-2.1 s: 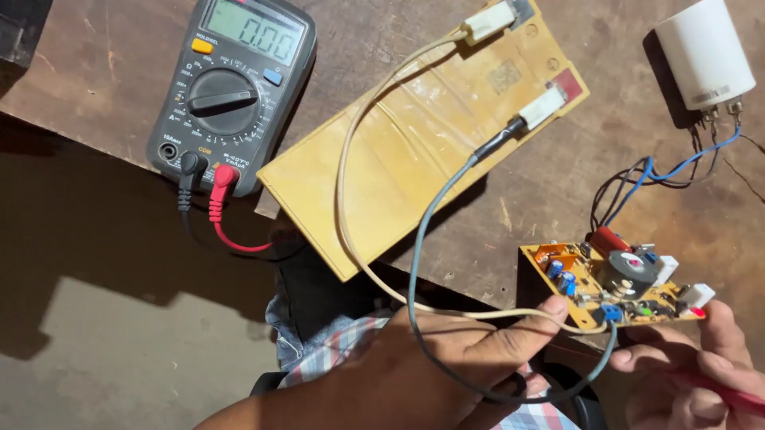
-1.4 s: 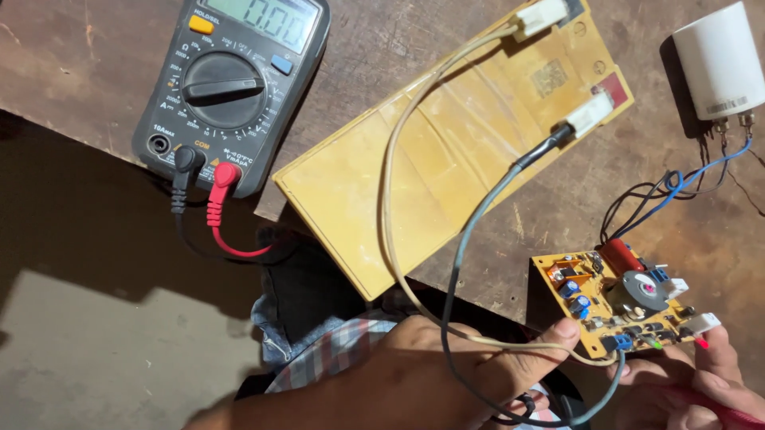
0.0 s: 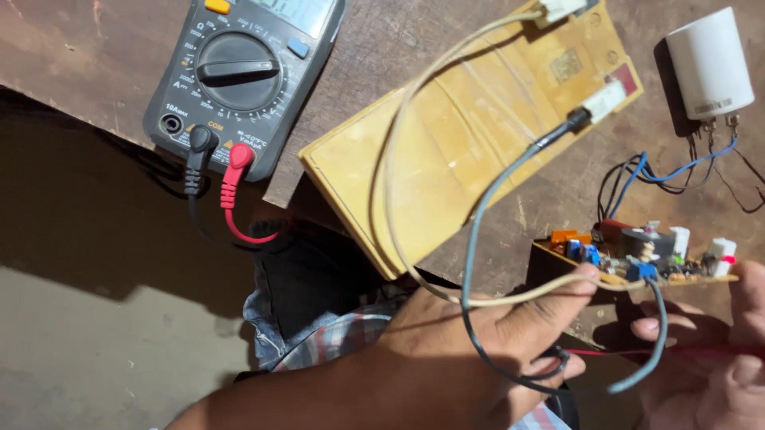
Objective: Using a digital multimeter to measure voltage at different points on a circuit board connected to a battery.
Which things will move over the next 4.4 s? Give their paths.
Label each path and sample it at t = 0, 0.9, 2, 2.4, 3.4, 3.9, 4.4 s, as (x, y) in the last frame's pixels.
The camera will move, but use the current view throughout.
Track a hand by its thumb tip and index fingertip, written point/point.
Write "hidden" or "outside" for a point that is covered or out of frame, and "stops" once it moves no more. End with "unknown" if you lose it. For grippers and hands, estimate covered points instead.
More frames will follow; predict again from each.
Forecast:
circuit board with blue underside: (633, 260) (626, 228) (614, 223) stops
red multimeter probe: (729, 352) outside (681, 308) (662, 307) (630, 331) (613, 307) (613, 300)
black multimeter probe: hidden (522, 297) outside (465, 323) (511, 290) (510, 293) (512, 298)
left hand: (553, 363)/(598, 263) (578, 309)/(568, 224) outside/(559, 389) (502, 327)/(500, 295) (554, 288)/(541, 254) (552, 289)/(540, 257) (556, 293)/(545, 263)
right hand: (752, 362)/(747, 273) (735, 294)/(717, 248) (658, 335)/(660, 310) (657, 347)/(649, 286) (657, 373)/(618, 333) (623, 348)/(613, 309) (616, 342)/(607, 303)

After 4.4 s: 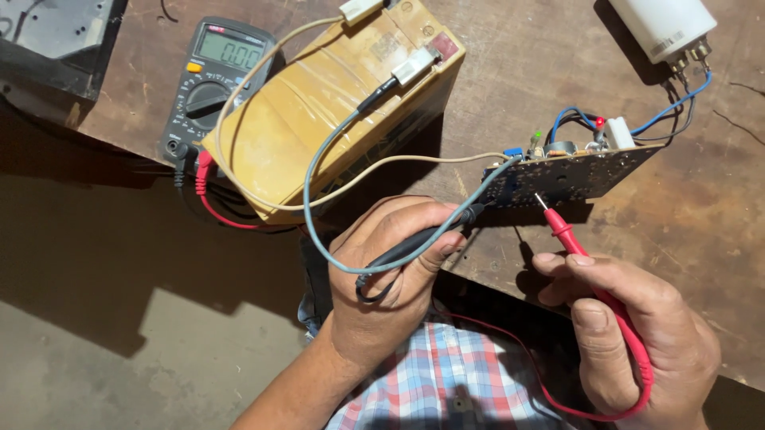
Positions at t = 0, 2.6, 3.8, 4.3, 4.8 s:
red multimeter probe: (580, 257) (655, 266) hidden hidden hidden
black multimeter probe: (418, 241) (469, 280) (438, 262) (455, 253) (438, 262)
left hand: (456, 233)/(452, 209) (497, 222)/(511, 250) (473, 241)/(469, 210) (476, 234)/(476, 204) (477, 245)/(471, 207)
right hand: (581, 299)/(577, 262) (683, 293)/(666, 251) unknown

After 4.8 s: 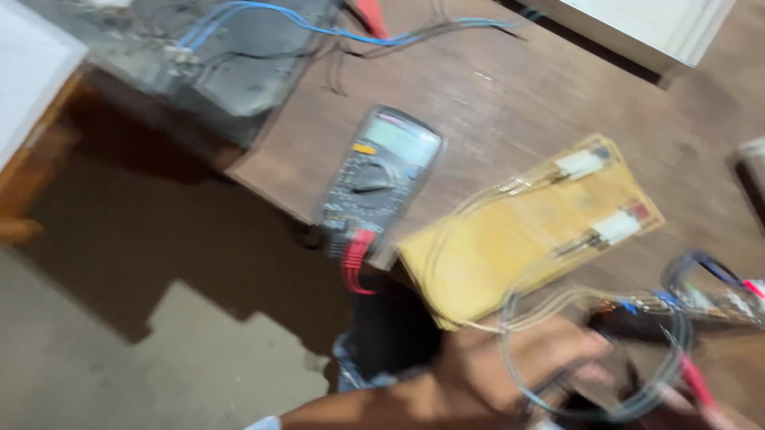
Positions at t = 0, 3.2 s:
left hand: (602, 374)/(602, 339) (563, 361)/(588, 336)

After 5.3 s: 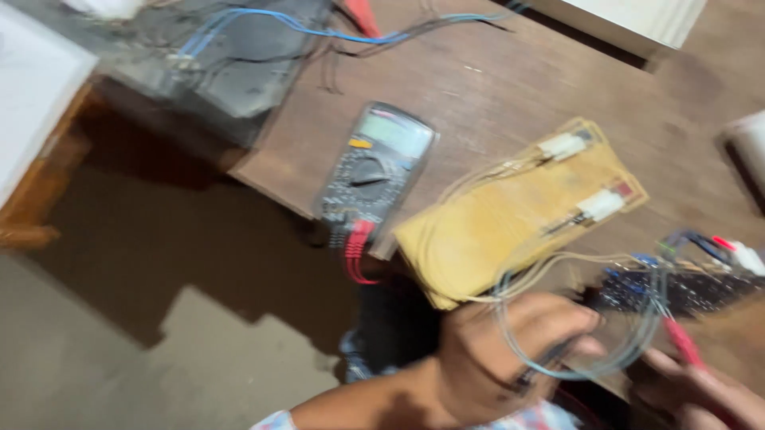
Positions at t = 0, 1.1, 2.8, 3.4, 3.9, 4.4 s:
black multimeter probe: (550, 358) (551, 348) (552, 355) (549, 345) (556, 336) (560, 332)

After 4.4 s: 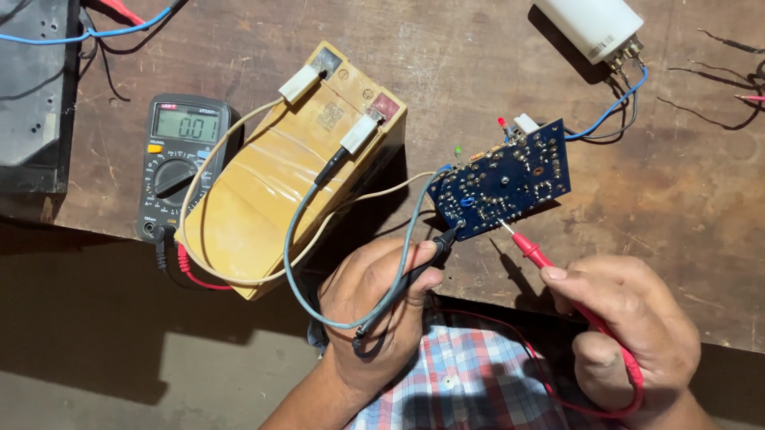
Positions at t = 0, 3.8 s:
circuit board with blue underside: (502, 182) (536, 175)
red multimeter probe: (547, 268) (617, 190)
black multimeter probe: (416, 270) (413, 299)
right hand: (591, 347)/(559, 276) (603, 267)/(601, 216)

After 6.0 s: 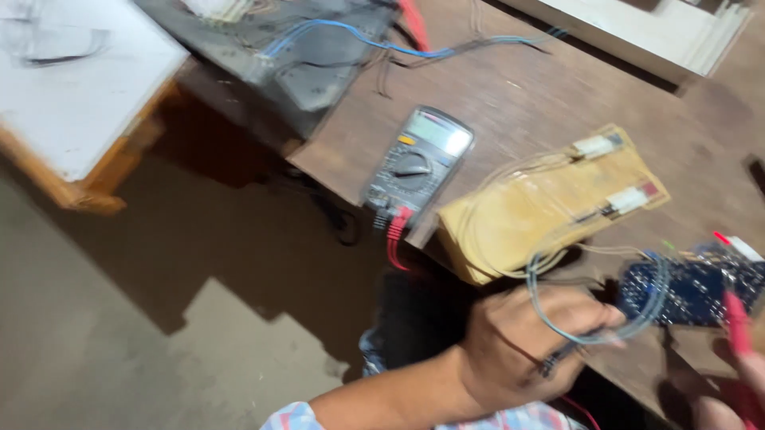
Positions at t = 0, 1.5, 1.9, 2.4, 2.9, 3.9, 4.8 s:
circuit board with blue underside: (691, 291) (685, 278) (681, 273) (678, 270) (678, 269) (678, 270) (672, 267)
red multimeter probe: (741, 334) (694, 362) (692, 358) (696, 354) (692, 352) (708, 351) (699, 349)
black multimeter probe: (574, 344) (606, 335) (605, 331) (599, 327) (600, 322) (609, 322) (601, 324)
left hand: (602, 337)/(613, 314) (650, 333)/(641, 306) (646, 329)/(638, 304) (640, 322)/(635, 295) (640, 318)/(638, 293) (649, 317)/(644, 293) (639, 313)/(643, 294)
right hand: (680, 377)/(712, 353) (702, 409)/(698, 375) (701, 405)/(699, 374) (700, 402)/(702, 369) (698, 400)/(695, 366) (723, 395)/(716, 363) (717, 395)/(709, 361)

